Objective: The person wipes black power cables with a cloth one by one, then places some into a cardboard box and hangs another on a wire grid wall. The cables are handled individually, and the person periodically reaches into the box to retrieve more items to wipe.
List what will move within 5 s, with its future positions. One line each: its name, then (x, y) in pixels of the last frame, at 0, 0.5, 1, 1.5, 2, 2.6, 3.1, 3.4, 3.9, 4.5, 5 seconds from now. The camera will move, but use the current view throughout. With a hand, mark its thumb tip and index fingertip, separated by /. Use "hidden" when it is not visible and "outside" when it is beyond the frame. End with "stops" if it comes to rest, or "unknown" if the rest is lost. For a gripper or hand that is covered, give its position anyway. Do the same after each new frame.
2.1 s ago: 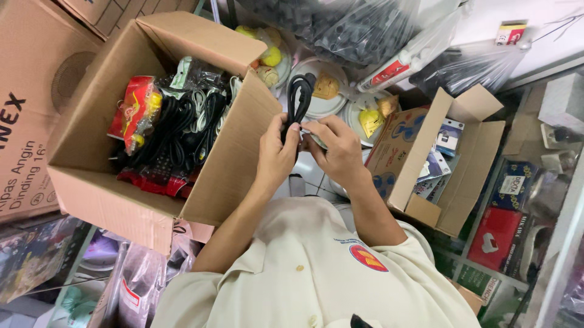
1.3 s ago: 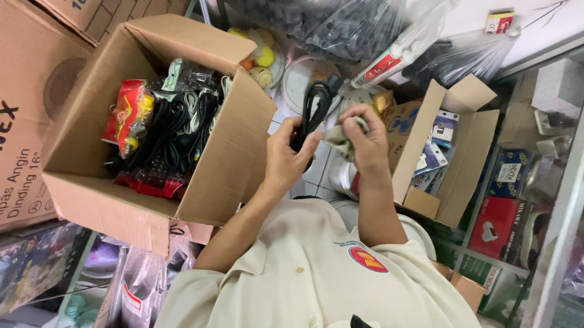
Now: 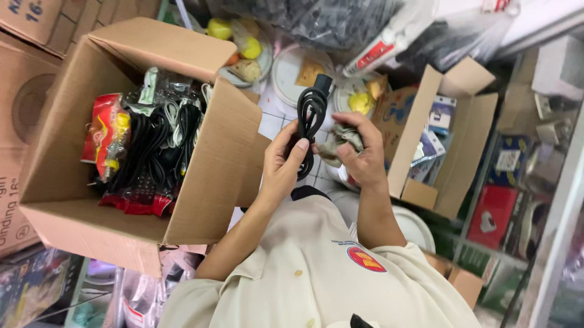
grey-green wiping cloth: (339, 143) (364, 150) (520, 80) outside outside outside outside outside outside (299, 146) (222, 210)
coiled black power cable: (309, 123) (364, 69) outside outside hidden hidden hidden outside outside hidden hidden
left hand: (305, 142)/(306, 118) (371, 94)/(369, 69) (563, 68)/outside outside unknown
right hand: (339, 146)/(337, 118) (378, 127)/(362, 97) (518, 72)/(543, 45) outside unknown

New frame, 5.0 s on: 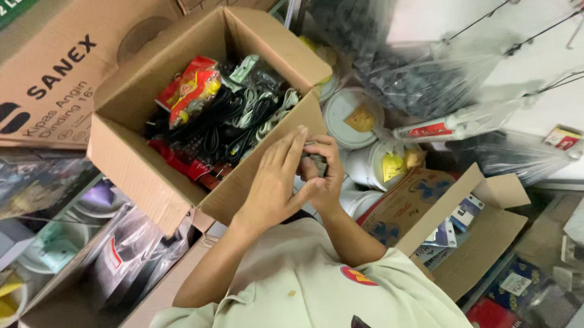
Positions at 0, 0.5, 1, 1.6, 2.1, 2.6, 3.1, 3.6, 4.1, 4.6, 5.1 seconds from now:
grey-green wiping cloth: (316, 165) (263, 164) (246, 157) (233, 158) (278, 183) (367, 190) (448, 208) (447, 208) (475, 225) (417, 212) (425, 221)
coiled black power cable: hidden hidden hidden hidden (203, 118) (330, 201) (396, 218) (399, 206) (392, 199) (391, 219) (383, 216)
left hand: (321, 184)/(301, 132) (219, 160)/(221, 151) (218, 158)/(226, 152) (200, 151)/(201, 143) (197, 122)/(214, 114) (338, 210)/(341, 199) (400, 222)/(405, 226) (400, 209)/(406, 211) (386, 209)/(383, 206) (385, 223)/(388, 216) (387, 225)/(386, 219)
right hand: (307, 158)/(307, 150) (265, 155)/(263, 153) (242, 154)/(239, 141) (225, 154)/(226, 143) (299, 167)/(290, 155) (354, 189)/(364, 182) (444, 207)/(445, 195) (433, 209)/(448, 204) (468, 229)/(478, 215) (406, 213)/(398, 207) (414, 223)/(416, 217)

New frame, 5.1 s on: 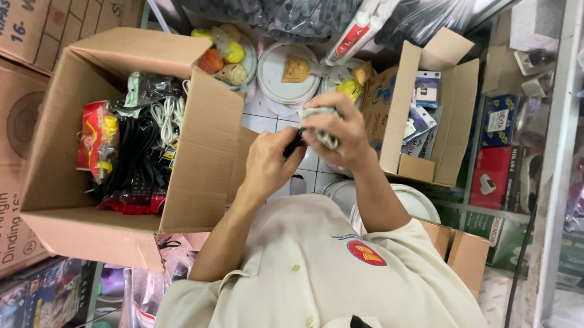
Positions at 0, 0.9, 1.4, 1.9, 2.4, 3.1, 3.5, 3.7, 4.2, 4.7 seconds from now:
grey-green wiping cloth: (321, 125) (351, 119) (359, 122) (368, 99) (362, 106) (353, 107) (328, 124) (335, 109) (330, 131) (323, 126)
coiled black power cable: (296, 141) (302, 97) (289, 109) (306, 128) (308, 135) (279, 134) (295, 135) stops
left hand: (306, 147)/(300, 143) (321, 157)/(310, 138) (292, 116)/(298, 109) (310, 142)/(303, 125) (308, 142)/(310, 144) (290, 130)/(287, 124) (308, 141)/(301, 137) (307, 141)/(299, 140) (307, 143)/(301, 140) (301, 139)/(301, 131)
right hand: (309, 136)/(311, 126) (344, 104)/(350, 100) (360, 138)/(365, 101) (376, 91)/(364, 84) (391, 90)/(368, 82) (354, 101)/(354, 86) (328, 119)/(318, 106) (340, 104)/(336, 90) (323, 122)/(320, 114) (330, 106)/(319, 102)

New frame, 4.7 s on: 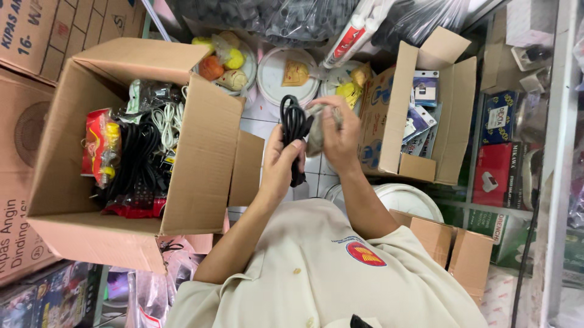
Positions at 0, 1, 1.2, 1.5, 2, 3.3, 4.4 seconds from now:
grey-green wiping cloth: (320, 127) (307, 146) (308, 142) (314, 143) (313, 150) (334, 139) (400, 81)
coiled black power cable: (294, 137) (288, 117) (297, 114) (304, 108) (302, 117) (322, 101) (357, 88)
left hand: (298, 140)/(299, 132) (282, 128)/(274, 100) (286, 128)/(280, 99) (290, 128)/(289, 120) (290, 128)/(288, 127) (322, 125)/(315, 106) (346, 100)/(345, 100)
right hand: (327, 106)/(316, 102) (290, 151)/(304, 129) (288, 145)/(298, 137) (294, 139)/(307, 135) (293, 147)/(306, 141) (317, 136)/(326, 126) (396, 69)/(402, 51)

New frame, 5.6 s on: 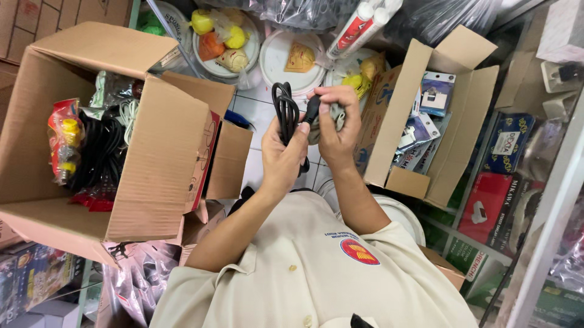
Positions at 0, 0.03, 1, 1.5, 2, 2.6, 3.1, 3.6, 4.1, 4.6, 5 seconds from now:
grey-green wiping cloth: (330, 121) (332, 119) (352, 111) (354, 126) (359, 76) outside outside hidden hidden hidden hidden
coiled black power cable: (291, 123) (292, 123) (298, 124) (345, 102) (332, 24) outside hidden hidden hidden hidden hidden
left hand: (305, 126)/(304, 118) (305, 126)/(304, 118) (308, 135)/(309, 127) (326, 112)/(307, 66) (342, 26)/(344, 12) outside unknown
right hand: (322, 103)/(326, 100) (323, 102)/(327, 98) (352, 95)/(350, 84) (333, 119)/(335, 104) (340, 67)/(353, 46) outside unknown

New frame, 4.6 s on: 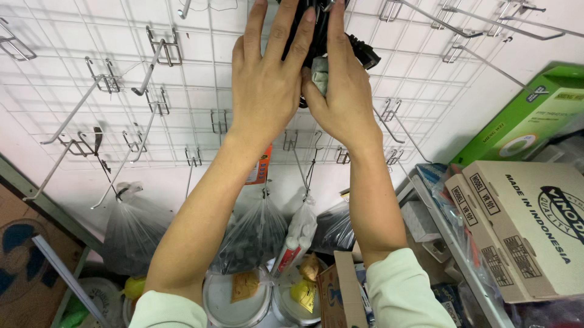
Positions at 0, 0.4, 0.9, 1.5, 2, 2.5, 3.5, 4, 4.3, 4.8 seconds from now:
grey-green wiping cloth: (319, 77) (329, 94) (336, 194) (296, 275) outside outside outside outside outside outside
coiled black power cable: (312, 27) (319, 36) (295, 78) (295, 78) hidden hidden hidden hidden hidden hidden
left hand: (291, 63)/(306, 16) (305, 105)/(316, 67) (332, 218)/(328, 175) (305, 317)/(289, 257) outside outside outside outside outside outside
right hand: (305, 74)/(345, 6) (315, 95)/(347, 36) (341, 200)/(339, 173) (300, 298)/(299, 267) outside outside outside outside outside outside

